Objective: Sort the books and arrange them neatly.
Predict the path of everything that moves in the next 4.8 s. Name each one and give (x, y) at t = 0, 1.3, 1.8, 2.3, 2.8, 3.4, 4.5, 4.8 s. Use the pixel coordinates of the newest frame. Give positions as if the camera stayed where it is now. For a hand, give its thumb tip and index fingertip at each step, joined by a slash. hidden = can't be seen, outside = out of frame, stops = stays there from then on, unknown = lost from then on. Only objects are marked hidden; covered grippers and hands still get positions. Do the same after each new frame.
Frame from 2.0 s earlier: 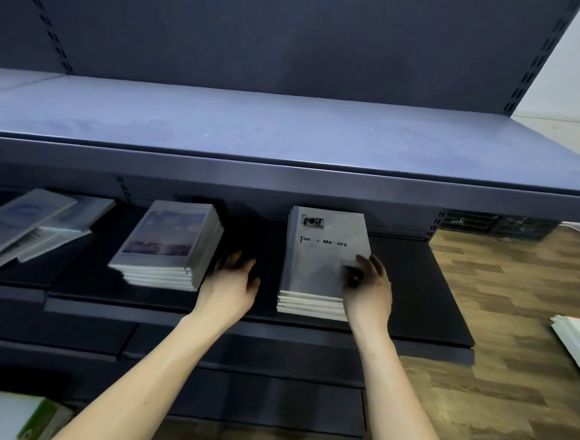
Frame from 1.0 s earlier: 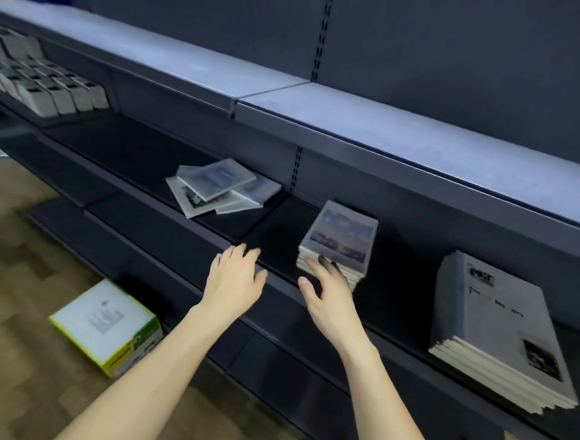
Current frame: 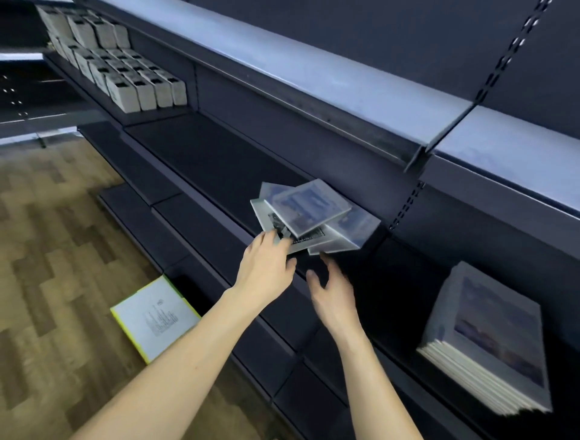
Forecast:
small blue "Want to do" notebook: (309, 207) (316, 217) (351, 243) (349, 238) (345, 233) (335, 242) (325, 245) (349, 261)
small pale blue sky-cover notebook: (351, 224) (351, 224) (332, 211) (334, 216) (319, 214) (310, 228) (325, 254) (352, 273)
left hand: (293, 256)/(291, 238) (286, 223)/(284, 205) (319, 227)/(331, 204) (328, 257)/(327, 234) (318, 252)/(322, 237) (289, 230)/(302, 217) (303, 228)/(307, 219) (328, 241)/(330, 222)
right hand: (311, 269)/(322, 250) (308, 231)/(315, 232) (351, 254)/(357, 253) (355, 251)/(357, 248) (353, 242)/(357, 242) (341, 245)/(349, 252) (323, 263)/(335, 249) (349, 282)/(372, 281)

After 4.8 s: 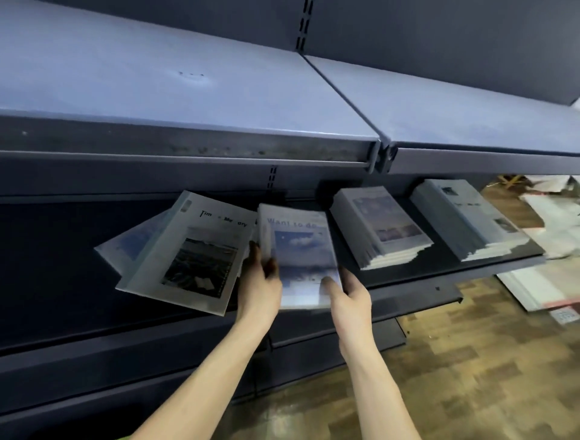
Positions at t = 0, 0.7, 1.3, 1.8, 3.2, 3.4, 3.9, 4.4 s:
small blue "Want to do" notebook: (298, 257) (374, 242) (413, 224) (398, 211) (391, 213) stops
small pale blue sky-cover notebook: (294, 259) (378, 245) (424, 228) (409, 215) hidden hidden hidden hidden
large "Time Memory" notebook with seascape photo: (192, 252) (192, 252) (192, 252) (192, 252) (192, 252) (192, 252) (192, 252) (206, 248)
left hand: (271, 257)/(250, 236) (353, 246)/(337, 229) (401, 236)/(387, 218) (389, 221)/(375, 209) (333, 264)/(316, 244) (296, 278)/(279, 258) (200, 304)/(201, 280) (178, 284)/(142, 267)
right hand: (325, 277)/(333, 258) (408, 259)/(412, 239) (440, 237)/(438, 223) (417, 227)/(421, 210) (370, 260)/(360, 227) (329, 272)/(321, 237) (240, 305)/(242, 272) (225, 311)/(229, 279)

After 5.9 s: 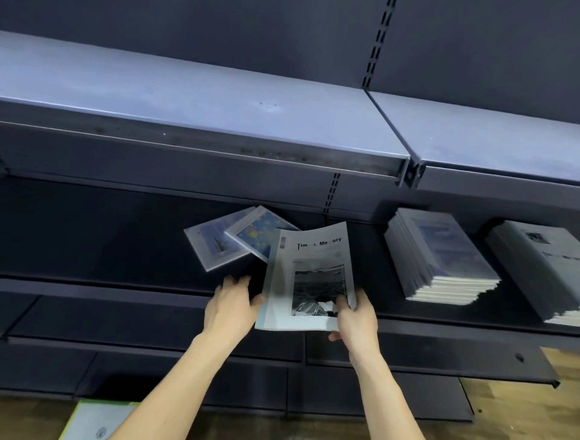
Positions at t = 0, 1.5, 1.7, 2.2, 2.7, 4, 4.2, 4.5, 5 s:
large "Time Memory" notebook with seascape photo: (308, 279) (574, 371) outside outside outside (574, 269) (574, 269) (569, 268) (575, 264)
left hand: (260, 291)/(247, 271) (487, 363)/(475, 320) (523, 382)/(508, 336) (552, 366)/(534, 327) (557, 324)/(540, 295) (566, 283)/(546, 263) (569, 281)/(548, 261) (572, 284)/(551, 265) outside/(568, 292)
right hand: (343, 297)/(338, 290) outside outside outside outside outside outside outside outside

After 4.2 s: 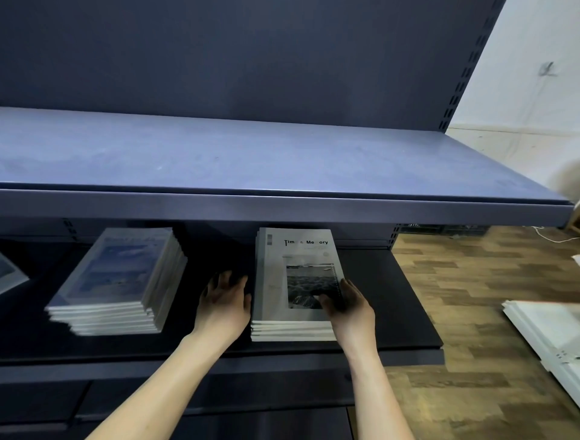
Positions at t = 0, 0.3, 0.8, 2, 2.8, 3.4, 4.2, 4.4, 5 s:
small notebook with yellow lanterns on blue cover: (9, 273) (9, 273) (9, 273) (9, 273) (9, 273) (9, 273) (8, 271) (6, 274) outside
left hand: (249, 291)/(245, 270) (246, 295)/(244, 274) (230, 332)/(222, 305) outside outside outside outside outside outside
right hand: (319, 293)/(330, 283) (320, 294)/(327, 284) (274, 316)/(283, 298) outside outside outside outside outside outside

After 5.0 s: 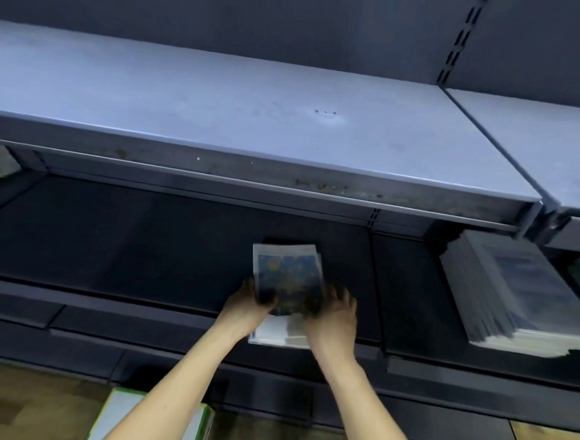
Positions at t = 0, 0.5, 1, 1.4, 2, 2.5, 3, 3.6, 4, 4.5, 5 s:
small notebook with yellow lanterns on blue cover: (288, 290) (313, 271) (317, 274) (319, 270) (363, 297) (475, 320) (568, 337) (545, 285) (523, 270) (526, 269) (518, 264)
small lavender-blue notebook: (284, 296) (312, 275) (319, 273) (317, 274) (360, 303) (485, 334) outside outside (556, 284) hidden hidden
stack of small notebooks: (509, 299) (509, 299) (509, 299) (509, 299) (509, 299) (509, 299) (509, 299) (509, 299) (509, 299) (503, 302) (498, 289)
left hand: (279, 293)/(262, 281) (289, 288)/(284, 271) (289, 287)/(285, 266) (288, 286)/(274, 253) (326, 296)/(325, 273) (440, 319)/(449, 312) (552, 347)/(546, 334) (566, 309)/(537, 275) (549, 306)/(513, 263) (546, 362)/(561, 306) (513, 345)/(572, 322)
right hand: (308, 302)/(320, 283) (336, 290)/(346, 274) (332, 293)/(338, 279) (339, 299)/(335, 294) (397, 330)/(395, 316) (509, 378)/(537, 358) outside outside (571, 332)/outside (538, 362)/outside (520, 356)/(572, 316)

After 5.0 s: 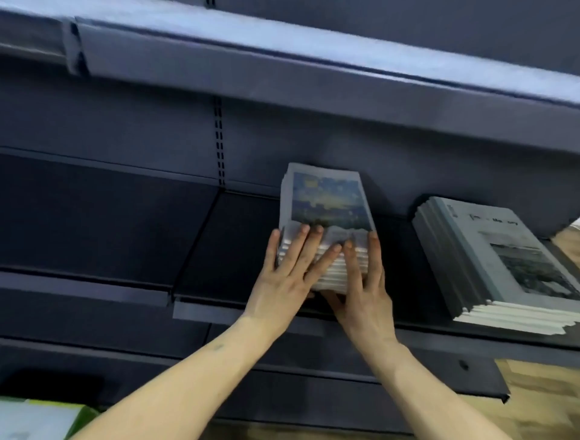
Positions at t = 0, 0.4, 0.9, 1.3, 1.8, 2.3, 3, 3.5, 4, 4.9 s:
small notebook with yellow lanterns on blue cover: (326, 203) (326, 205) (326, 191) (325, 185) (326, 187) (327, 189) (328, 191) (326, 187) (326, 184) (328, 189)
stack of small notebooks: (324, 236) (321, 235) (320, 222) (320, 215) (321, 216) (322, 217) (322, 216) (319, 214) (319, 213) (322, 217)
left hand: (313, 284)/(333, 242) (318, 277)/(328, 238) (318, 266)/(326, 216) (321, 260)/(326, 208) (322, 234)/(277, 193) (314, 220)/(275, 187) (309, 220)/(289, 194) (312, 229)/(293, 208) (304, 259)/(293, 224) (295, 216)/(279, 195)
right hand: (317, 294)/(345, 241) (316, 287)/(345, 238) (317, 272)/(345, 220) (318, 261)/(346, 214) (350, 225)/(365, 206) (353, 221)/(363, 208) (347, 220)/(357, 208) (331, 233)/(347, 216) (321, 263)/(340, 230) (361, 226)/(363, 208)

